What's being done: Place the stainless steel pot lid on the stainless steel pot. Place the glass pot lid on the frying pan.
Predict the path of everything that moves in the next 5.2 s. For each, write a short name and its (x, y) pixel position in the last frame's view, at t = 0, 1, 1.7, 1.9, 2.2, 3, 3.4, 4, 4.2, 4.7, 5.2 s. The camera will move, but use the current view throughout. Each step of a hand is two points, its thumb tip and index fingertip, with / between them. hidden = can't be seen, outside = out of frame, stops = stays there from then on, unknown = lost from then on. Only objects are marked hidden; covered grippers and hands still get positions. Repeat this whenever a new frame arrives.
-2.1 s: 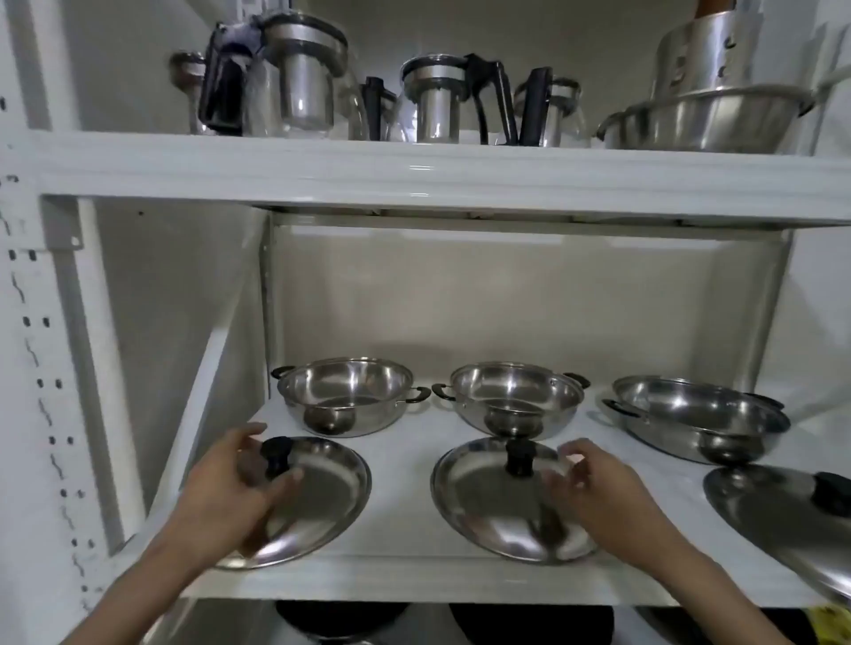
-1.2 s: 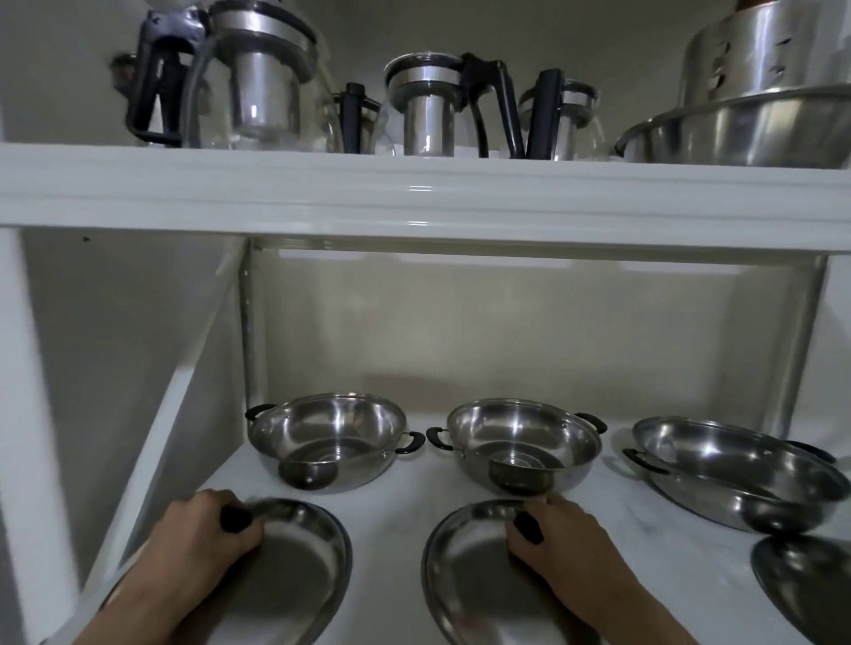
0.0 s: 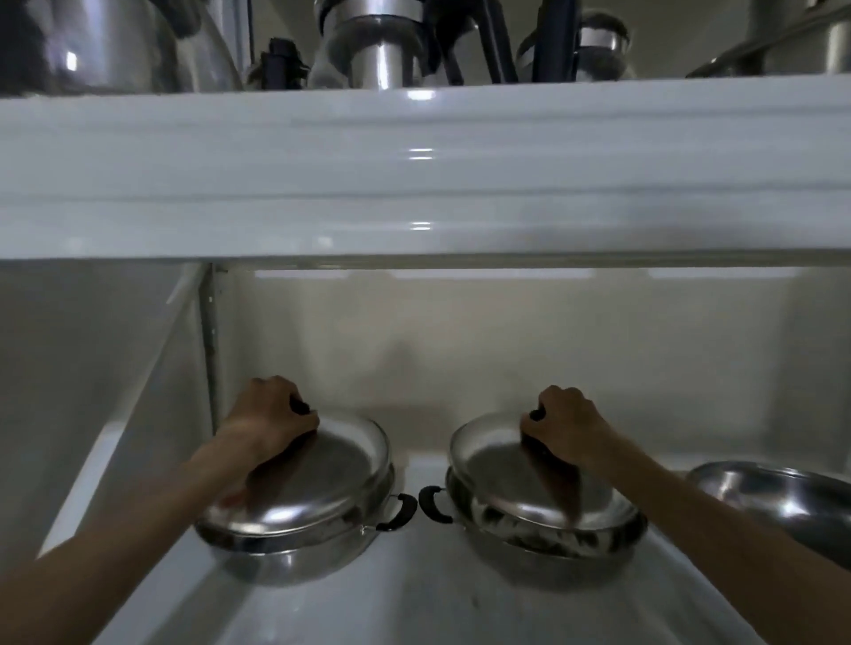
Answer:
stainless steel lid with black knob: (295, 472) (296, 498) (307, 471) (307, 471) (307, 471) (307, 471) (307, 471) (307, 471) (307, 471) (307, 471) hidden
stainless steel lid with black knob: (543, 472) (542, 495) (537, 490) stops
stainless steel lid with black knob: outside outside outside outside outside outside outside (841, 533) (832, 531) (822, 522) (822, 522)
left hand: (318, 417)/(301, 417) (320, 441)/(301, 440) (339, 437)/(322, 403) (484, 487)/(466, 494) (664, 571)/(674, 598) (696, 529)/(714, 551) (698, 528)/(730, 559) (698, 531)/(722, 556) (696, 532)/(725, 559) (838, 570)/(834, 616) outside
right hand: (524, 419)/(547, 423) (517, 437)/(544, 448) (564, 437)/(587, 419) (738, 479)/(748, 483) outside outside outside (804, 455)/(832, 464) (806, 459)/(823, 469) outside unknown

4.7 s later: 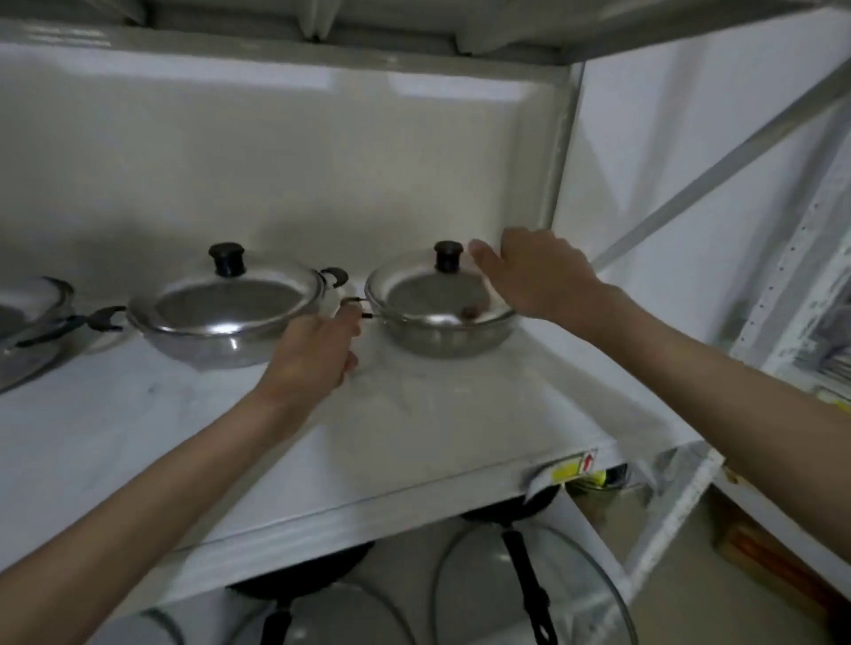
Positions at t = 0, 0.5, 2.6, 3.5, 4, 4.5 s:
glass lid with brown knob: (529, 598) (529, 598) (498, 508) (468, 527) stops
large glass lid with dark knob: (319, 618) (319, 618) (319, 618) outside outside (278, 616)
small black frying pan: (512, 505) (512, 505) (495, 523) (469, 538) stops
black wok with black handle: (303, 572) (303, 572) (303, 572) (300, 530) (286, 526) (282, 544)
left hand: (356, 293)/(367, 328) outside outside outside outside outside
right hand: (478, 233)/(504, 260) (623, 633)/outside (488, 471)/(500, 470) outside outside (288, 556)/(307, 554)

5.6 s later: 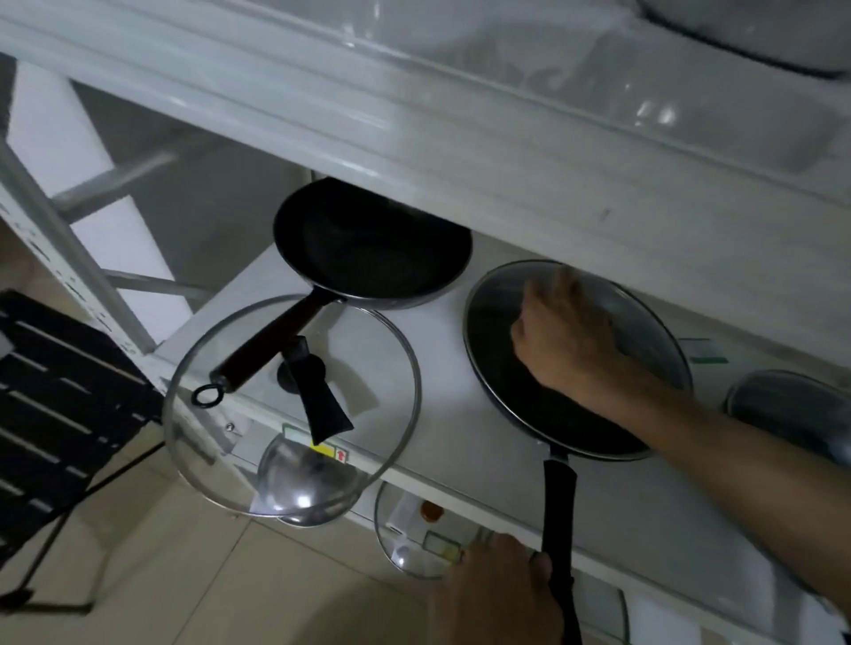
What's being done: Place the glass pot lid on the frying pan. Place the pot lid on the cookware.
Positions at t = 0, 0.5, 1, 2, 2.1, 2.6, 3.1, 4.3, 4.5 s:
glass lid with black stand handle: (293, 406) (312, 407) (295, 475) (351, 265) (349, 265) (342, 260) (342, 260) hidden hidden
small stainless steel lid with black knob: (308, 481) (308, 481) (308, 481) (308, 481) (308, 481) (308, 481) (308, 481) (328, 395) (326, 393)
black wok with brown handle: (372, 243) (384, 240) (374, 240) (356, 279) (355, 278) (347, 274) (354, 290) stops
left hand: (544, 539)/(507, 518) (279, 321)/(252, 344) (219, 295)/(207, 324) (232, 371)/(221, 393) (231, 369)/(223, 390) (211, 362)/(222, 408) (252, 485)/(254, 494) (282, 417)/(294, 428) (282, 419)/(294, 425)
right hand: (520, 316)/(535, 299) (286, 372)/(304, 378) (259, 463)/(252, 450) (340, 221)/(358, 234) (340, 220)/(359, 232) (299, 235)/(309, 225) (305, 515)/(313, 505) (321, 378)/(333, 384) (321, 376)/(328, 377)

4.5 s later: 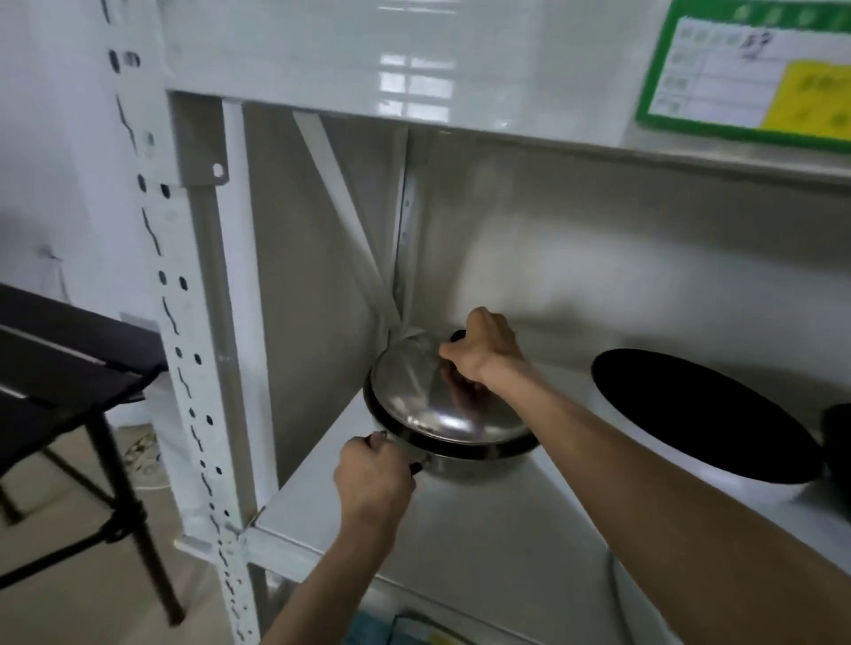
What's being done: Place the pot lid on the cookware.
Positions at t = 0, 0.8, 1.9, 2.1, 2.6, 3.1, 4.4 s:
small stainless steel lid with black knob: (449, 390) (450, 396) (423, 389) stops
glass lid with amber knob: outside outside outside outside outside (829, 417) (679, 410)
white saucepan with black interior: (705, 428) (705, 428) (718, 435) (702, 432) (688, 423) (686, 431) (657, 438)
black frying pan: (838, 452) (838, 452) (838, 452) (838, 452) (838, 452) (838, 452) outside
left hand: (373, 437)/(395, 456) (379, 440)/(404, 462) outside/(775, 555) outside/(739, 554) (722, 544)/(661, 523) (807, 599)/(739, 594) outside
right hand: (446, 345)/(462, 345) (444, 356)/(459, 353) outside outside/(800, 635) outside (832, 361)/outside outside

